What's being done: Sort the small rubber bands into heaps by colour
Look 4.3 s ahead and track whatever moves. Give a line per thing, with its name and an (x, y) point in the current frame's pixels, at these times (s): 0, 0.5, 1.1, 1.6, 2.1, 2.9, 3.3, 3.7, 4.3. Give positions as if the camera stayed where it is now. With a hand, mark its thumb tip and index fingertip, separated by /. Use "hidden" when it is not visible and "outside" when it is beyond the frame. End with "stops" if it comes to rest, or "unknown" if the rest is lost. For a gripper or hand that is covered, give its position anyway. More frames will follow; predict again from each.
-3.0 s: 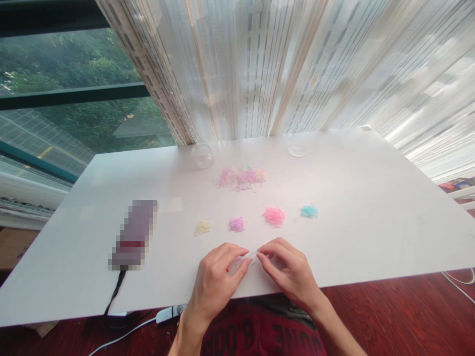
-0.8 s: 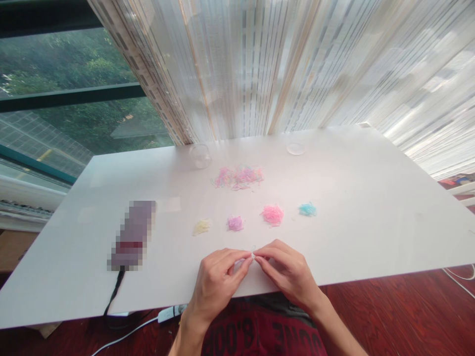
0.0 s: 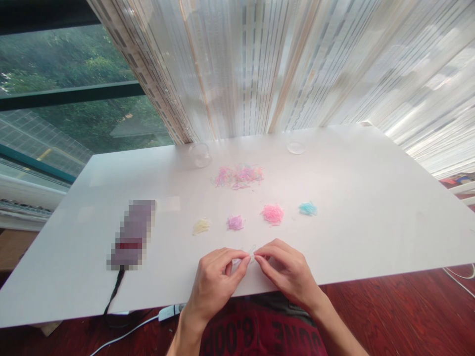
pink rubber band: (252, 256) (253, 256) (276, 227) (280, 212) hidden hidden hidden hidden hidden
left hand: (246, 258)/(248, 261) (244, 259)/(248, 261) (232, 252)/(234, 243) (226, 249)/(231, 249) (234, 258)/(240, 253) (235, 253)/(238, 255) (237, 252)/(241, 254) (240, 249)/(242, 253) (240, 249)/(242, 250)
right hand: (259, 257)/(253, 259) (260, 256)/(256, 260) (277, 229)/(275, 231) (281, 212)/(281, 216) (256, 250)/(249, 251) (247, 254)/(244, 255) (248, 254)/(244, 254) (252, 247)/(246, 250) (251, 247)/(246, 249)

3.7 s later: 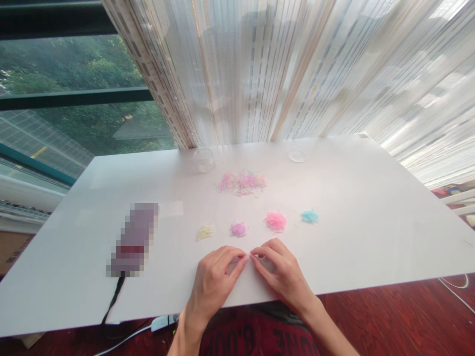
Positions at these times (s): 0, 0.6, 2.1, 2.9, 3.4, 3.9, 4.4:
yellow rubber band: (249, 255) (248, 255) (249, 257) (249, 262) stops
left hand: (244, 256)/(246, 259) (244, 256)/(246, 257) (243, 261)/(245, 258) (244, 264)/(247, 268) (241, 265)/(244, 270) stops
right hand: (256, 254)/(250, 257) (256, 254)/(250, 256) (256, 258)/(250, 261) (255, 263)/(250, 265) (256, 263)/(253, 269) stops

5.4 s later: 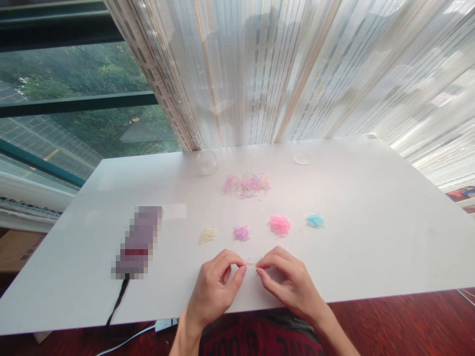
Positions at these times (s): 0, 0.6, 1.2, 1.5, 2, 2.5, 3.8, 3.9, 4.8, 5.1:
yellow rubber band: (251, 266) (249, 264) (204, 233) (205, 233) hidden hidden hidden hidden hidden hidden
left hand: (242, 267)/(245, 272) (242, 265)/(246, 270) (199, 236)/(201, 237) (201, 235)/(203, 235) (198, 239)/(200, 236) (236, 277)/(236, 275) (245, 270)/(248, 270) stops
right hand: (261, 269)/(257, 272) (259, 268)/(255, 270) (262, 265)/(256, 271) (262, 265)/(256, 271) (266, 262)/(257, 265) (270, 262)/(260, 263) (258, 271)/(254, 274) stops

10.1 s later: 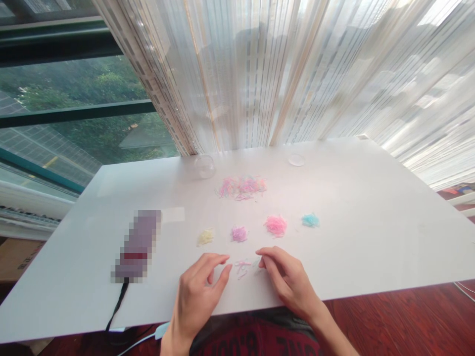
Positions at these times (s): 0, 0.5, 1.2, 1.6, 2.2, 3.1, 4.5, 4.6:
left hand: (225, 263)/(229, 257) (239, 265)/(243, 267) (242, 273)/(247, 275) (241, 271)/(245, 273) (233, 264)/(236, 268) (241, 268)/(244, 270) stops
right hand: (266, 258)/(255, 256) (264, 273)/(257, 271) (255, 269)/(251, 275) (256, 268)/(249, 266) (257, 262)/(250, 263) (253, 268)/(248, 271) stops

